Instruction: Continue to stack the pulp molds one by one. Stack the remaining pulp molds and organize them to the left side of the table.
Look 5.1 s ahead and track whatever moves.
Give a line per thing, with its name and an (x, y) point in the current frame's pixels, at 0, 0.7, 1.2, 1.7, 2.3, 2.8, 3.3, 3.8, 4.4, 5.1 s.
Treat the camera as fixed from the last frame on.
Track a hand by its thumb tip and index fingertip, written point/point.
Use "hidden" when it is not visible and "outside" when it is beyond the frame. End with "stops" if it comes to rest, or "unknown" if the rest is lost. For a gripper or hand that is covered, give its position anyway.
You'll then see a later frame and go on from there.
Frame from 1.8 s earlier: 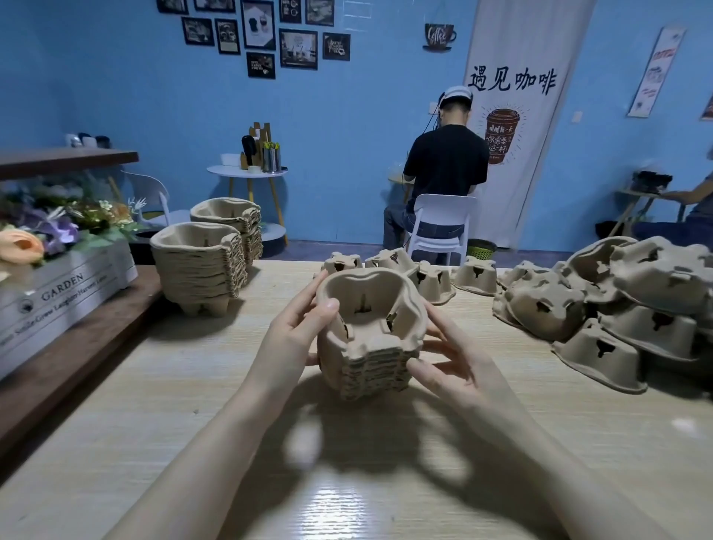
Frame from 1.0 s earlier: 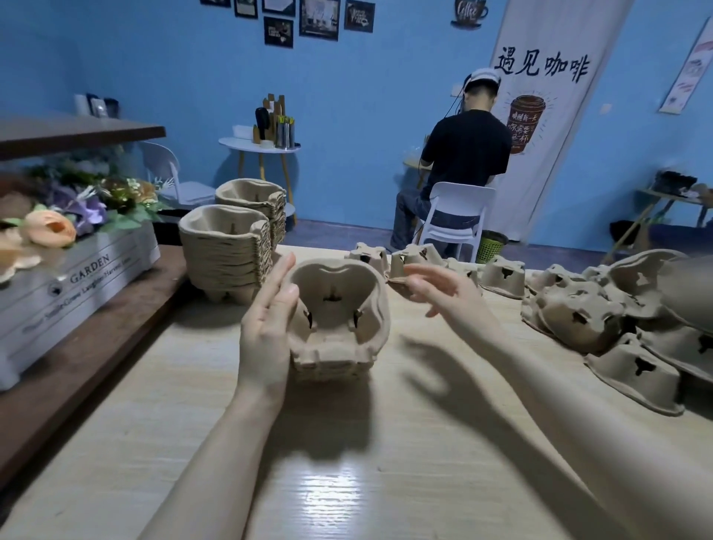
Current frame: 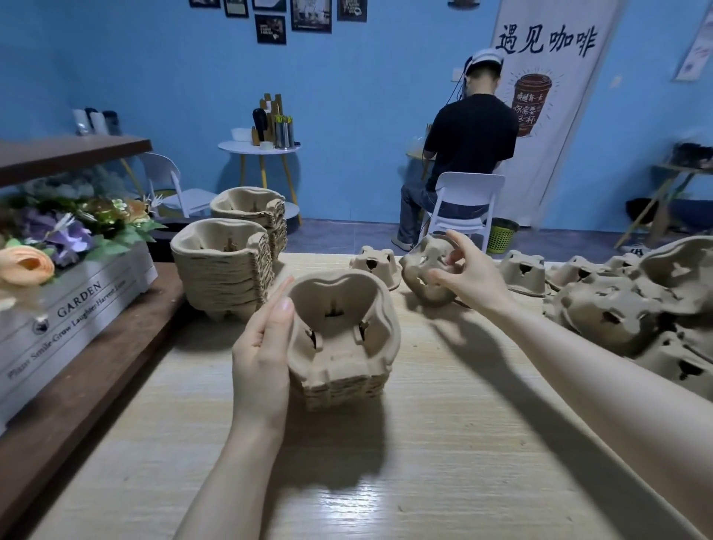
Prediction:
stack of nested pulp molds: (341, 340) (345, 339) (386, 352) (387, 373) (386, 357) (401, 361) (402, 359) (272, 355) (194, 329) (195, 325)
brown pulp cup mold: (430, 271) (456, 309) (488, 273) (390, 323) (386, 327) (403, 321) (405, 322) (270, 317) (186, 292) (187, 289)
left hand: (290, 301)/(299, 275) (308, 304)/(310, 286) (349, 319)/(346, 290) (323, 304)/(365, 305) (344, 315)/(340, 276) (368, 324)/(357, 302) (399, 391)/(362, 291) (267, 383)/(220, 298) (167, 350)/(124, 281) (167, 341)/(125, 274)
right hand: (430, 271)/(445, 229) (475, 334)/(470, 320) (515, 338)/(520, 319) (444, 375)/(433, 345) (442, 402)/(442, 332) (469, 354)/(469, 311) (427, 412)/(452, 323) (302, 393)/(307, 307) (227, 359)/(217, 286) (226, 355)/(220, 280)

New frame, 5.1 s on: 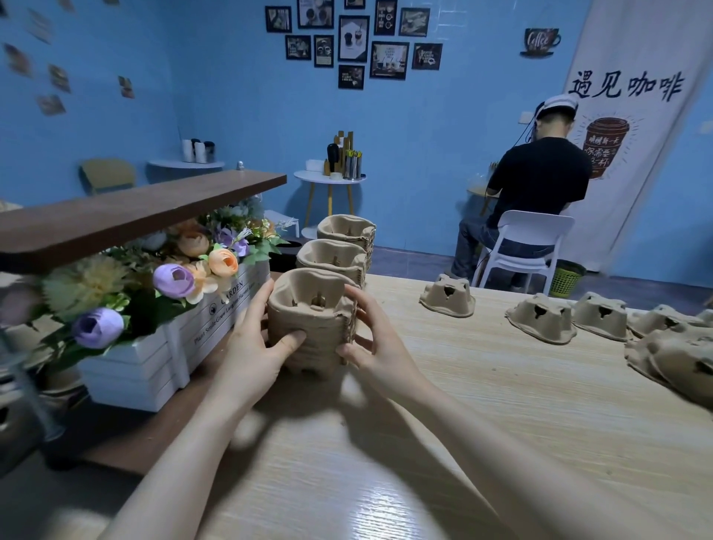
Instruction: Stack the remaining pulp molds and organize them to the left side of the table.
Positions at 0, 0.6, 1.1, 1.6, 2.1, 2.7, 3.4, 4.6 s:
brown pulp cup mold: (448, 296) (448, 296) (447, 296) (454, 303) (521, 368) outside outside outside
left hand: (298, 333)/(274, 277) (466, 392)/(470, 351) (463, 407)/(456, 381) (463, 400)/(454, 380) (487, 342)/(505, 358) outside outside (679, 443)/(709, 428)
right hand: (342, 351)/(343, 289) (449, 362)/(443, 322) (459, 296)/(460, 272) (455, 302)/(456, 268) (527, 407)/(539, 320) outside outside outside

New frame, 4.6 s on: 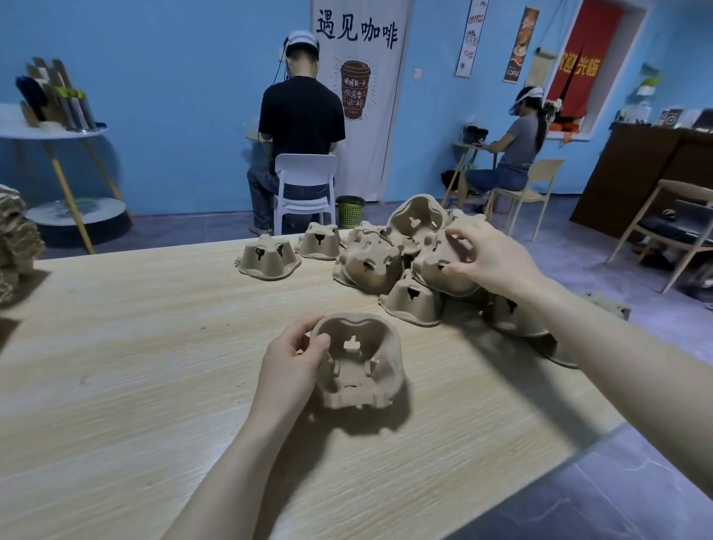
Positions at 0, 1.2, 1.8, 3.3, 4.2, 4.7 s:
brown pulp cup mold: (356, 360) (373, 354) (370, 393) hidden hidden hidden
brown pulp cup mold: (449, 261) (452, 290) (381, 341) (375, 362) stops
brown pulp cup mold: (503, 262) (503, 262) (503, 262) (500, 264) (505, 279) (516, 330)
left hand: (325, 337)/(336, 318) (343, 345)/(343, 314) stops
right hand: (441, 265)/(444, 229) (473, 335)/(474, 316) (420, 386)/(414, 367) (496, 266)/(505, 246) (499, 258)/(500, 228) (529, 297)/(536, 269)

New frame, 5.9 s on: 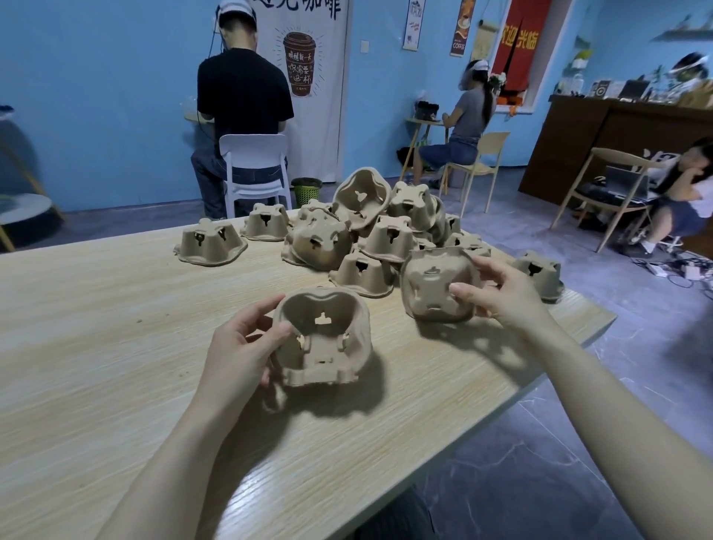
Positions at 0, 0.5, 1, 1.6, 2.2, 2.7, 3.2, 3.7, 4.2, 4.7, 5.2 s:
brown pulp cup mold: (440, 285) (396, 263) (331, 328) (331, 332) (322, 330) (361, 314) (419, 308) (430, 300) (417, 302) (406, 303) (397, 307)
brown pulp cup mold: (468, 274) (468, 274) (468, 274) (468, 274) (468, 274) (468, 274) (464, 273) (463, 292) (457, 265) (470, 287) (445, 279)
left hand: (288, 322)/(290, 293) (289, 321)/(289, 293) (294, 328)/(296, 298) (292, 328)/(295, 298) (285, 316)/(291, 299) (327, 302)/(331, 284) (390, 296)/(374, 286) (397, 293)/(386, 277) (384, 297)/(376, 280) (375, 295)/(371, 279) (378, 297)/(372, 280)
right hand: (451, 288)/(463, 257) (430, 270)/(427, 261) (384, 325)/(371, 317) (387, 325)/(380, 297) (363, 312)/(345, 314) (402, 297)/(384, 307) (490, 247)/(484, 233) (454, 258)/(457, 246) (461, 258)/(480, 207) (478, 275)/(476, 254) (465, 281)/(459, 265)

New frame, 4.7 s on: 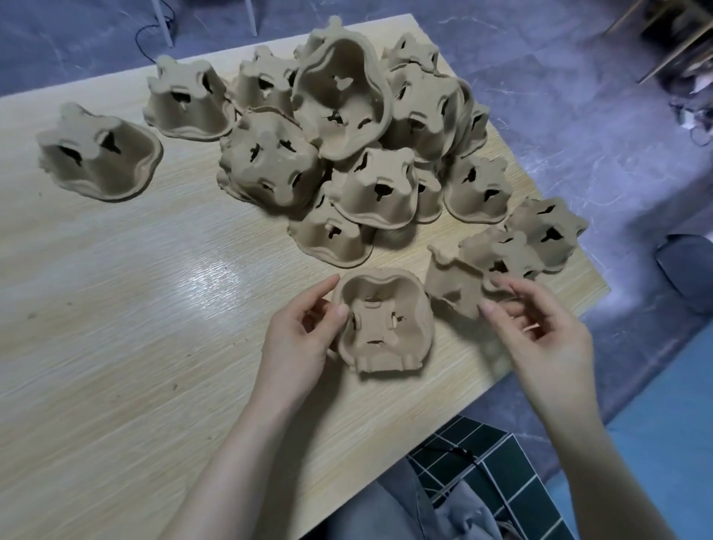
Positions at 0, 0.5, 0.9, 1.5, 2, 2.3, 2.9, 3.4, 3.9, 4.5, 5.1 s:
brown pulp cup mold: (466, 284) (438, 289) (387, 316) (400, 317) (409, 312) (408, 313) (407, 312) (373, 309) hidden hidden hidden
brown pulp cup mold: (500, 256) (500, 256) (500, 256) (496, 266) (489, 265) (490, 266) (506, 276) (441, 276) (417, 303) (424, 299) (428, 296)
left hand: (345, 302)/(342, 272) (348, 311)/(344, 272) (333, 301)/(346, 277) (369, 307)/(360, 270) (381, 302)/(378, 265) (380, 301)/(380, 265) (378, 299)/(376, 265) (371, 291)/(370, 256) (372, 290)/(372, 254) (394, 274)/(397, 250) (411, 282)/(402, 248)
right hand: (479, 308)/(488, 280) (459, 359)/(458, 336) (429, 360)/(415, 344) (514, 289)/(523, 258) (495, 265)/(521, 222) (482, 294)/(543, 227) (502, 315)/(512, 302) (480, 326)/(476, 314) (468, 332)/(459, 334) (482, 325)/(466, 303) (541, 231)/(560, 193)

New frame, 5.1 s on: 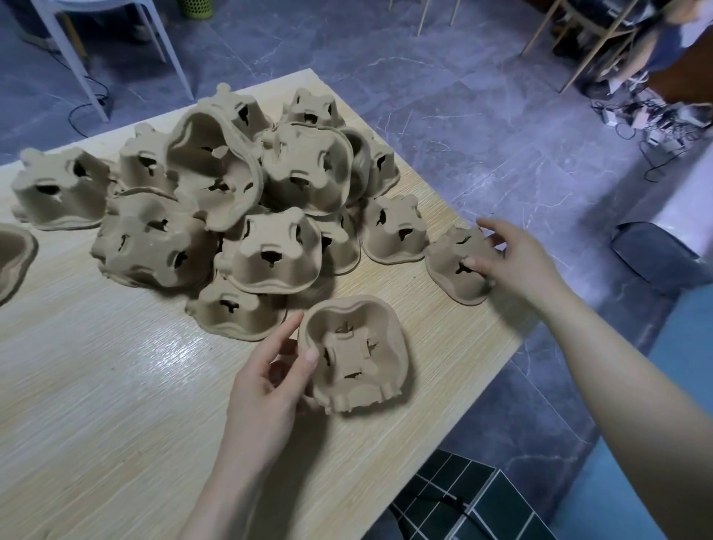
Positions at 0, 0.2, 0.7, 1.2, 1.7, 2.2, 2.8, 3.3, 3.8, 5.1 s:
brown pulp cup mold: (462, 264) (460, 246) (463, 304) (448, 287) (358, 346) (353, 346) (350, 349) (350, 351) (349, 352) (321, 358)
brown pulp cup mold: (394, 228) (394, 228) (394, 228) (394, 228) (394, 228) (394, 228) (392, 232) (409, 250) (420, 284) (432, 286)
left hand: (316, 351)/(307, 312) (315, 350)/(306, 312) (315, 353)/(308, 315) (318, 350)/(309, 304) (310, 348)/(309, 307) (321, 353)/(312, 306) (325, 350)/(304, 305) (318, 359)/(308, 314) (317, 359)/(306, 313) (291, 361)/(278, 316)
right hand: (463, 261)/(475, 219) (460, 272)/(494, 207) (464, 313)/(485, 268) (466, 349)/(479, 338) (416, 380)/(402, 375) (435, 331)/(391, 319) (400, 232)/(382, 193) (416, 262)/(432, 194) (448, 272)/(443, 266) (444, 346)/(459, 328)

